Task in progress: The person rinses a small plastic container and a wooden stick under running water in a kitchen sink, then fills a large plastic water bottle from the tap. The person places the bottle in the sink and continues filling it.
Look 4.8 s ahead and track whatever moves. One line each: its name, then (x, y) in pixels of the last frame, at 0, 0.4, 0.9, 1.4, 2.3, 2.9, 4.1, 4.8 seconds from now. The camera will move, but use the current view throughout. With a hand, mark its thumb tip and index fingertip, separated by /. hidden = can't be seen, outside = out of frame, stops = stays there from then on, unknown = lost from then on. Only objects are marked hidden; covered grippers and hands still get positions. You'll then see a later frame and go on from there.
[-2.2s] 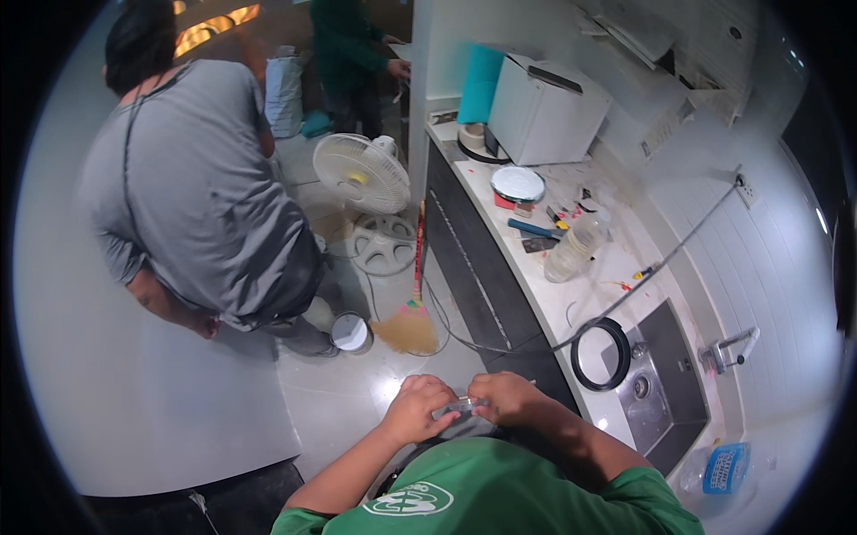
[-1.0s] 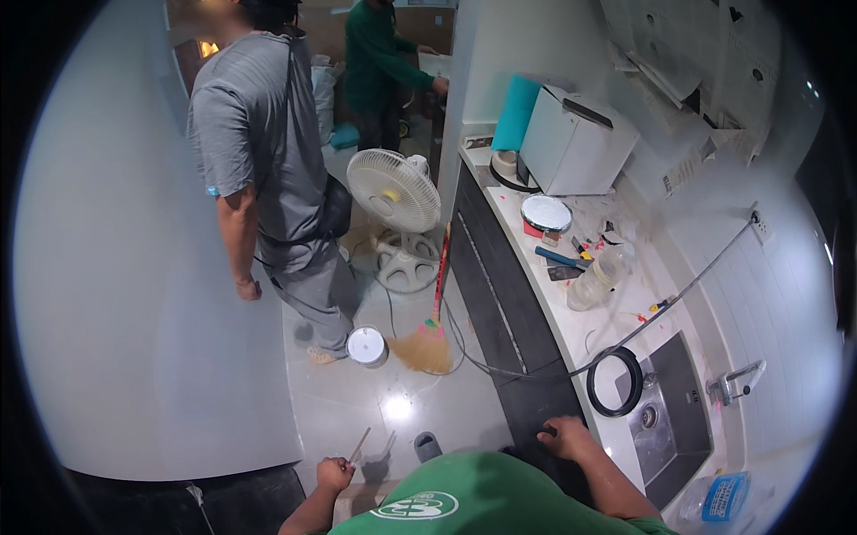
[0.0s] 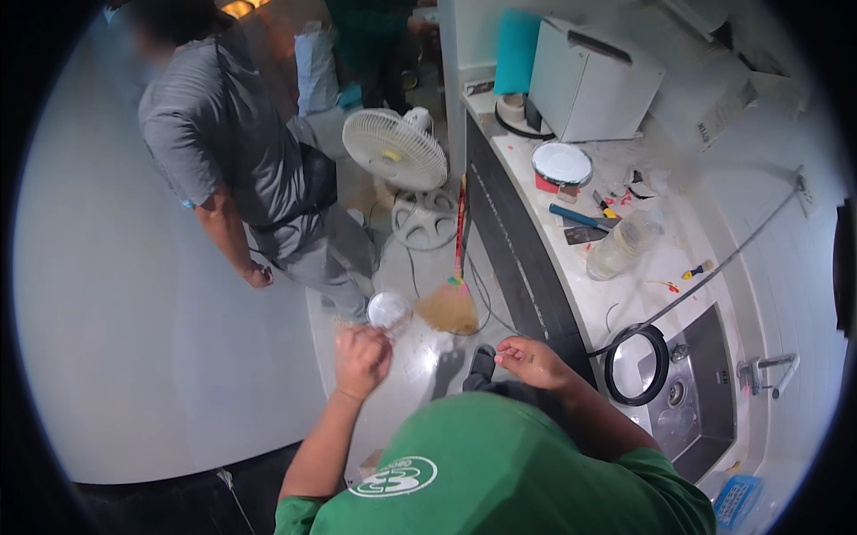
wooden stick: (396, 325) (399, 247) (474, 189) (480, 109) (484, 113) (484, 81) stops
small clear plastic cup: (390, 321) (380, 262) (452, 187) (465, 102) (476, 98) (479, 98) (484, 94) (488, 98)
left hand: (388, 346)/(385, 342) (378, 292)/(377, 287) (439, 220)/(438, 213) (448, 121)/(450, 117) (458, 114)/(461, 111) (465, 108)/(474, 102) (491, 106)/(495, 99) (500, 113)/(497, 105)
right hand: (497, 359)/(499, 353) (522, 348)/(525, 345) (538, 341)/(538, 343) (532, 358)/(534, 361) (510, 388)/(510, 396) (506, 394)/(504, 400) (515, 411)/(515, 417) (515, 387)/(516, 389)

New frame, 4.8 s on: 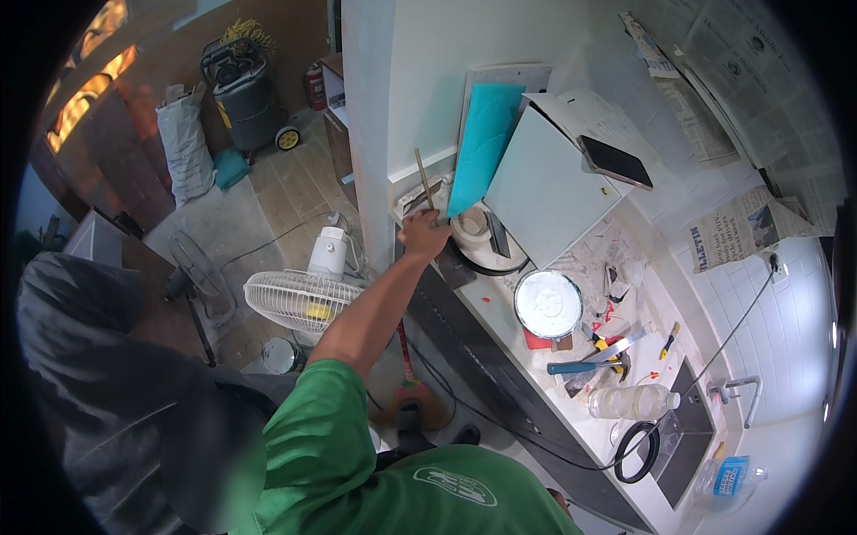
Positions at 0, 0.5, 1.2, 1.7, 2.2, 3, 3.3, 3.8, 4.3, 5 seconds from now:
wooden stick: (424, 181) (431, 181) (446, 180) (447, 190) (439, 209) (439, 209) (439, 209) hidden hidden hidden
left hand: (448, 231)/(437, 214) (448, 235)/(438, 215) (448, 230)/(442, 214) (441, 225)/(435, 209) (437, 252)/(420, 235) (447, 341)/(447, 332) (446, 429)/(446, 417) (445, 455)/(435, 449) (506, 493)/(503, 476) (490, 448)/(485, 439)
right hand: (536, 496)/(534, 495) (538, 496)/(536, 498) (539, 494)/(538, 495) (539, 491)/(539, 493) (546, 488)/(549, 487) (546, 521)/(557, 514) (528, 495)/(535, 489) (549, 498)/(535, 499) outside outside

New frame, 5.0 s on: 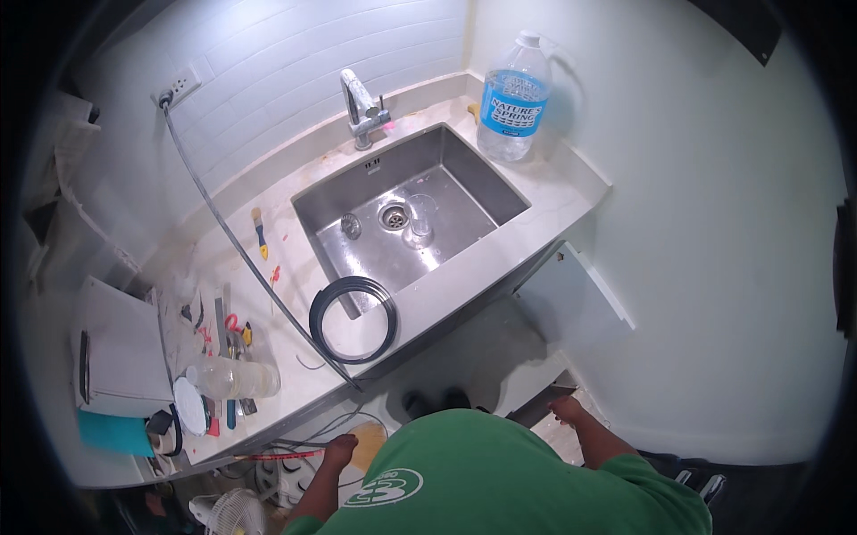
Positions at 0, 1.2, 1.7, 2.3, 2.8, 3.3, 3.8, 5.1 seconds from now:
clear plastic cup: (419, 227) (415, 218) (413, 222) (402, 193) (391, 203) (397, 205) (279, 400) (306, 430)
left hand: (356, 440)/(354, 436) (368, 424)/(364, 420) (430, 392)/(421, 387) (429, 376)/(418, 374) (402, 274)/(368, 269) (423, 224)/(373, 216) (297, 382)/(266, 401) (326, 404)/(296, 439)
right hand: (547, 407)/(549, 414) (433, 225)/(431, 214) (430, 222)/(428, 217) (425, 195)/(428, 199) (408, 186)/(416, 186) (424, 210)/(427, 203) (505, 38)/(513, 26) (511, 46)/(516, 42)

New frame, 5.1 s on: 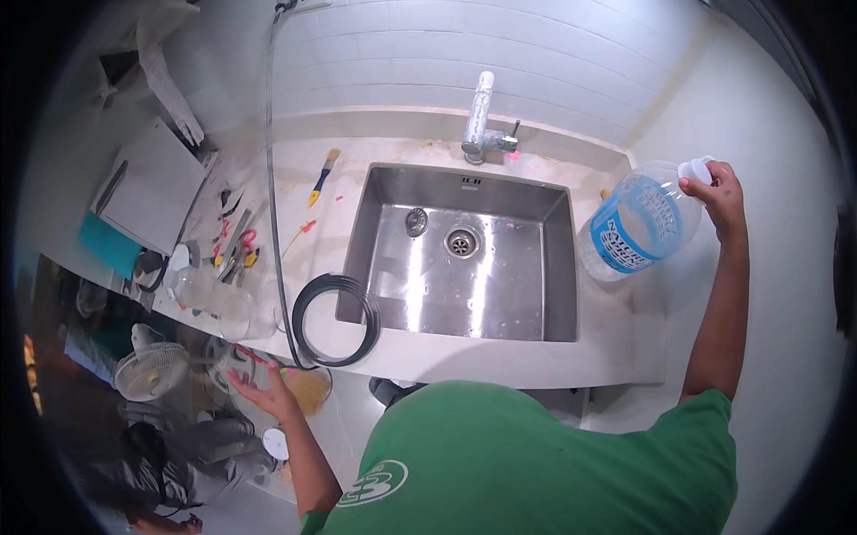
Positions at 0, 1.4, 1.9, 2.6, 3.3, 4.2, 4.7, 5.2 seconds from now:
large water bottle with blue label: (636, 225) (464, 256) (461, 245) (489, 240) (469, 248) (450, 245) (439, 234) (443, 231)
white bottle cap: (694, 173) (473, 213) (415, 207) hidden hidden hidden hidden hidden
left hand: (270, 364)/(229, 369) (467, 229)/(462, 204) (412, 207)/(412, 215) (428, 255)/(429, 275) (390, 272)/(382, 272) (492, 275)/(486, 217) (522, 281)/(527, 201) (533, 283)/(535, 197)
right hand: (686, 178)/(694, 175) (465, 264)/(478, 212) (459, 253)/(478, 209) (536, 212)/(548, 202) (556, 217)/(546, 224) (479, 241)/(463, 237) (465, 225)/(445, 219) (463, 220)/(443, 213)

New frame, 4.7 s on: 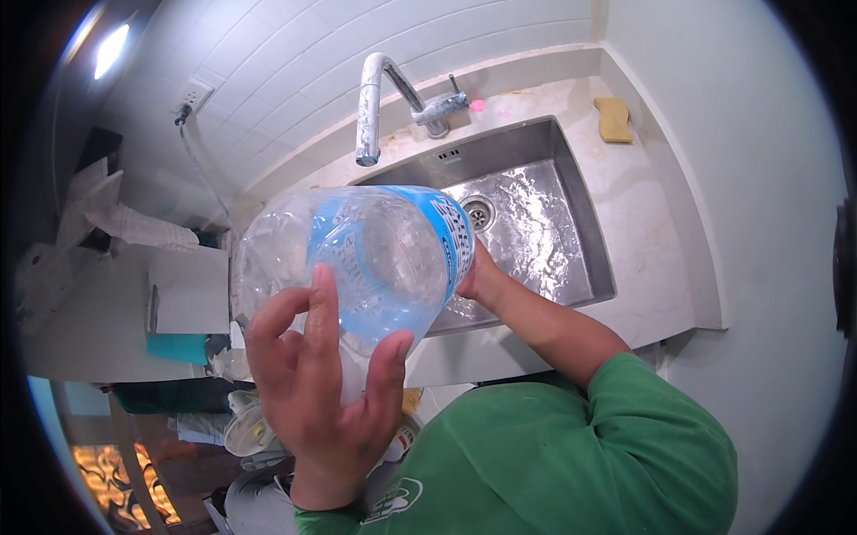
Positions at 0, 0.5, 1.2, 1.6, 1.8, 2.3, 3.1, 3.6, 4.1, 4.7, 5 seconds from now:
large water bottle with blue label: (375, 265) (370, 265) (366, 262) (363, 261) (362, 256) (364, 254) (459, 230) (470, 216) stops
chrome faucet with lever: (398, 103) (398, 103) (398, 103) (398, 103) (398, 103) (398, 103) (398, 103) (398, 103) (407, 99) (429, 89) (431, 92)
left hand: (400, 334)/(326, 269) (403, 340)/(322, 269) (420, 358)/(320, 279) (420, 360)/(310, 276) (424, 353)/(309, 269) (431, 347)/(319, 258) (415, 274)/(380, 267) (419, 253)/(395, 250) (477, 327)/(470, 299) (437, 340)/(426, 302) (397, 297)/(389, 299)
right hand: (443, 214)/(419, 218) (434, 212)/(408, 216) (433, 206)/(406, 208) (432, 203)/(406, 205) (434, 201)/(407, 202) (436, 203)/(410, 202) (526, 182)/(529, 187) (532, 173)/(544, 171) (457, 81)/(473, 74) (464, 75)/(480, 83) (472, 72)/(486, 80)

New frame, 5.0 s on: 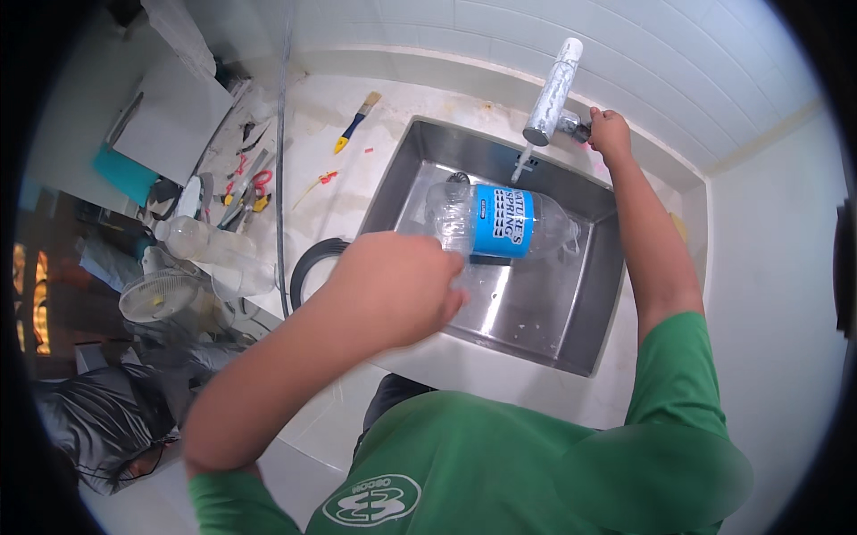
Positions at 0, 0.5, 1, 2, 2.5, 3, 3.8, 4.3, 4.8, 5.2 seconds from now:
coil of black cable: (328, 278) (328, 278) (328, 278) (328, 278) (328, 278) (328, 278) (328, 278) (338, 305) (310, 377) (193, 418)
left hand: (457, 294)/(438, 287) (517, 150)/(528, 160) (535, 160)/(538, 162) (513, 223)/(500, 198) (479, 276)/(468, 291) (478, 298)/(487, 271) (335, 253)/(332, 247) (343, 257)/(340, 259) (279, 318)/(279, 318) (162, 409)/(159, 409)
right hand: (591, 106)/(594, 121) (545, 154)/(532, 155) (522, 160)/(507, 159) (516, 174)/(514, 174) (495, 143)/(491, 160) (519, 248)/(524, 227) (523, 313)/(521, 301) (524, 311)/(521, 299) (536, 293)/(532, 285) (523, 287)/(518, 287)

